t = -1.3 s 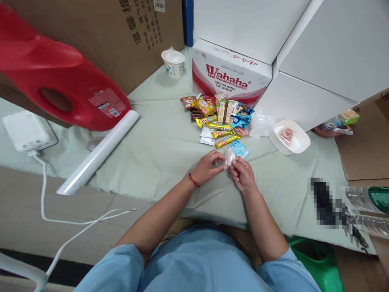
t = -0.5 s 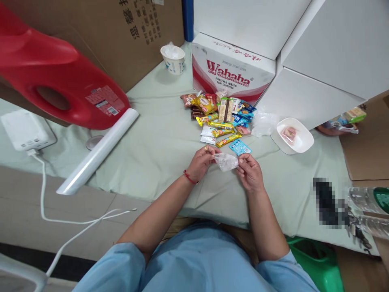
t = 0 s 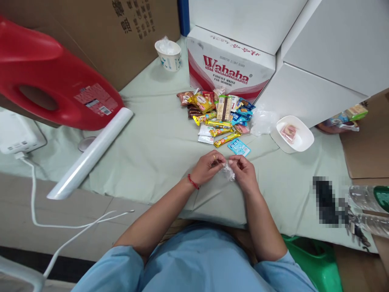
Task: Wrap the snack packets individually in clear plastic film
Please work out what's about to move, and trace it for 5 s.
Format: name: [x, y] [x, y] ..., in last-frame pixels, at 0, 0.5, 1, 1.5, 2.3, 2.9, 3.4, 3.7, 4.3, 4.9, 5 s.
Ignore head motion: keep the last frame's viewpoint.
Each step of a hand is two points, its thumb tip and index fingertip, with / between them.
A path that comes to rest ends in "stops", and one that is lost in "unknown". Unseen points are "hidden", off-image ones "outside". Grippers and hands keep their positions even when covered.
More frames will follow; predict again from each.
clear plastic film sheet: [228, 170] [231, 165] [226, 168] [231, 174] [226, 159] [224, 153] [222, 162] [215, 159] [218, 171] [212, 178] [216, 185]
left hand: [225, 163]/[224, 163] [223, 160]/[220, 152] [223, 159]/[218, 159] [222, 172]/[220, 161] [211, 151]/[205, 144] [228, 161]/[224, 163] [201, 155]/[196, 157] [180, 158]/[175, 160] [193, 183]/[188, 175] [180, 166]/[181, 172] [179, 168]/[180, 174]
right hand: [232, 159]/[233, 158] [241, 157]/[241, 159] [233, 163]/[232, 163] [245, 161]/[245, 165] [243, 156]/[245, 154] [236, 160]/[238, 157] [253, 159]/[253, 156] [255, 157]/[256, 155] [203, 167]/[205, 161] [235, 187]/[234, 185] [238, 197]/[238, 195]

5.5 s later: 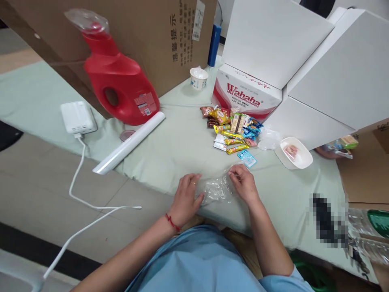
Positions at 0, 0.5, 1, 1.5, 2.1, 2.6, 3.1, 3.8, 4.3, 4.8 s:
clear plastic film sheet: [217, 189] [221, 183] [226, 186] [229, 182] [227, 184] stops
pair of yellow snack bars: [235, 145] [235, 145] [235, 145] [235, 145] [235, 145] [235, 145] [235, 145] [234, 147] [235, 146] [225, 176]
left hand: [203, 190]/[203, 179] [206, 163]/[205, 173] [202, 164]/[201, 162] [209, 172]/[213, 162] [207, 174]/[208, 159] [205, 176]/[206, 161] stops
right hand: [229, 172]/[227, 174] [240, 172]/[239, 176] [244, 180]/[246, 172] [255, 164]/[254, 169] [249, 229]/[242, 213] [250, 150]/[246, 148] [240, 141]/[238, 135] [241, 150]/[232, 142] [241, 152]/[244, 143] [229, 183]/[232, 175]

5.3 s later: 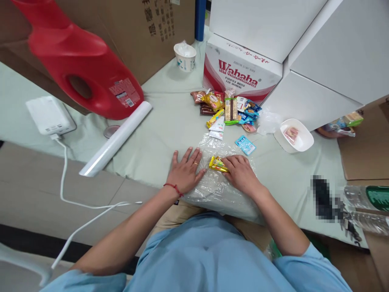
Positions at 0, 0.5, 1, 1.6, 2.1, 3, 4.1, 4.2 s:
clear plastic film sheet: [219, 172] [219, 172] [227, 168] [228, 164] [227, 163] [218, 161] [228, 167] [229, 167]
pair of yellow snack bars: [220, 165] [227, 168] [227, 168] [227, 168] [227, 168] [223, 167] [230, 168] [231, 167]
left hand: [204, 169]/[204, 152] [196, 170]/[203, 155] [192, 182]/[196, 182] [187, 151]/[186, 141] [226, 173]/[232, 167] [214, 175]/[230, 169] [227, 151]/[217, 147] [227, 150]/[221, 150]
right hand: [223, 172]/[220, 160] [239, 190]/[237, 176] [250, 195]/[245, 195] [255, 162]/[253, 161] [230, 150]/[230, 150] [233, 175]/[223, 164] [225, 176]/[219, 172] [225, 176]/[219, 172]

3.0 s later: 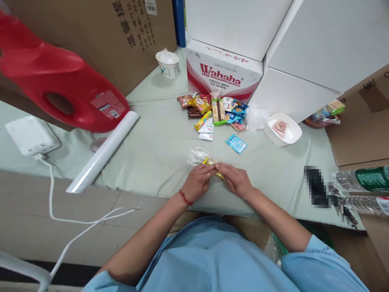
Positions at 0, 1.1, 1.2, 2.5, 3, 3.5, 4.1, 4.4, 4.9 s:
clear plastic film sheet: [208, 162] [219, 167] [220, 167] [223, 168] [221, 169] [207, 163] [211, 160] [209, 161] [249, 139]
pair of yellow snack bars: [215, 168] [223, 168] [223, 167] [217, 164] [216, 168] [208, 163] [213, 160] [210, 162] [248, 140]
left hand: [207, 177]/[222, 169] [217, 152]/[207, 149] [217, 150]/[211, 151] [219, 177]/[222, 163] [220, 183]/[222, 165] [216, 185]/[221, 166] [205, 174]/[214, 165] [191, 177]/[199, 170] [186, 178]/[190, 170]
right hand: [226, 175]/[215, 165] [219, 177]/[213, 174] [219, 177]/[213, 173] [218, 179]/[213, 177] [241, 173]/[243, 171] [216, 160]/[216, 163] [215, 163]/[212, 164] [208, 174]/[208, 162] [255, 145]/[249, 145]

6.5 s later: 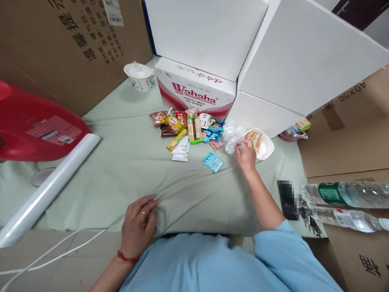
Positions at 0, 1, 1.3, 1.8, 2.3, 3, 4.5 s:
clear plastic film sheet: [233, 144] [237, 183] [223, 185] [217, 184] [213, 190] [206, 183] [201, 184]
crumpled wad of clear film: [230, 147] [220, 160] [228, 159] stops
left hand: [154, 209]/[160, 203] [226, 187]/[222, 167] [217, 181]/[216, 185] [201, 177]/[200, 182] [206, 191]/[207, 191] [189, 175]/[196, 176] [193, 179]/[192, 184]
right hand: [237, 146]/[236, 147] [235, 190]/[238, 190] [230, 191]/[228, 192] [231, 184]/[232, 185] [227, 185]/[224, 185] [230, 183]/[229, 184] [216, 189]/[213, 189]

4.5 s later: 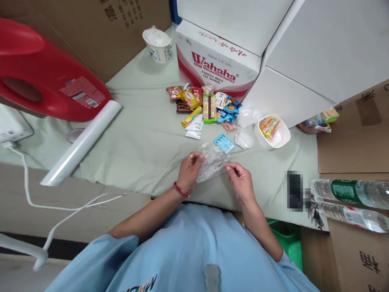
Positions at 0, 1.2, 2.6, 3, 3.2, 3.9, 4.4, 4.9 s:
clear plastic film sheet: [212, 161] [226, 155] [212, 170] [208, 169] [198, 169] [205, 175] stops
green-edged wafer packet: [210, 108] [210, 108] [210, 108] [210, 108] [210, 108] [210, 108] [209, 108] [218, 138]
left hand: [206, 155]/[203, 160] [189, 153]/[188, 157] [201, 152]/[202, 154] [188, 156]/[189, 158] [168, 153]/[168, 157] [187, 162]/[189, 148] stops
right hand: [226, 167]/[223, 167] [256, 168]/[258, 168] [243, 202]/[237, 198] [228, 155]/[227, 155] [232, 152]/[230, 154] [242, 169]/[242, 170] [215, 110]/[220, 109] [220, 140]/[222, 138]

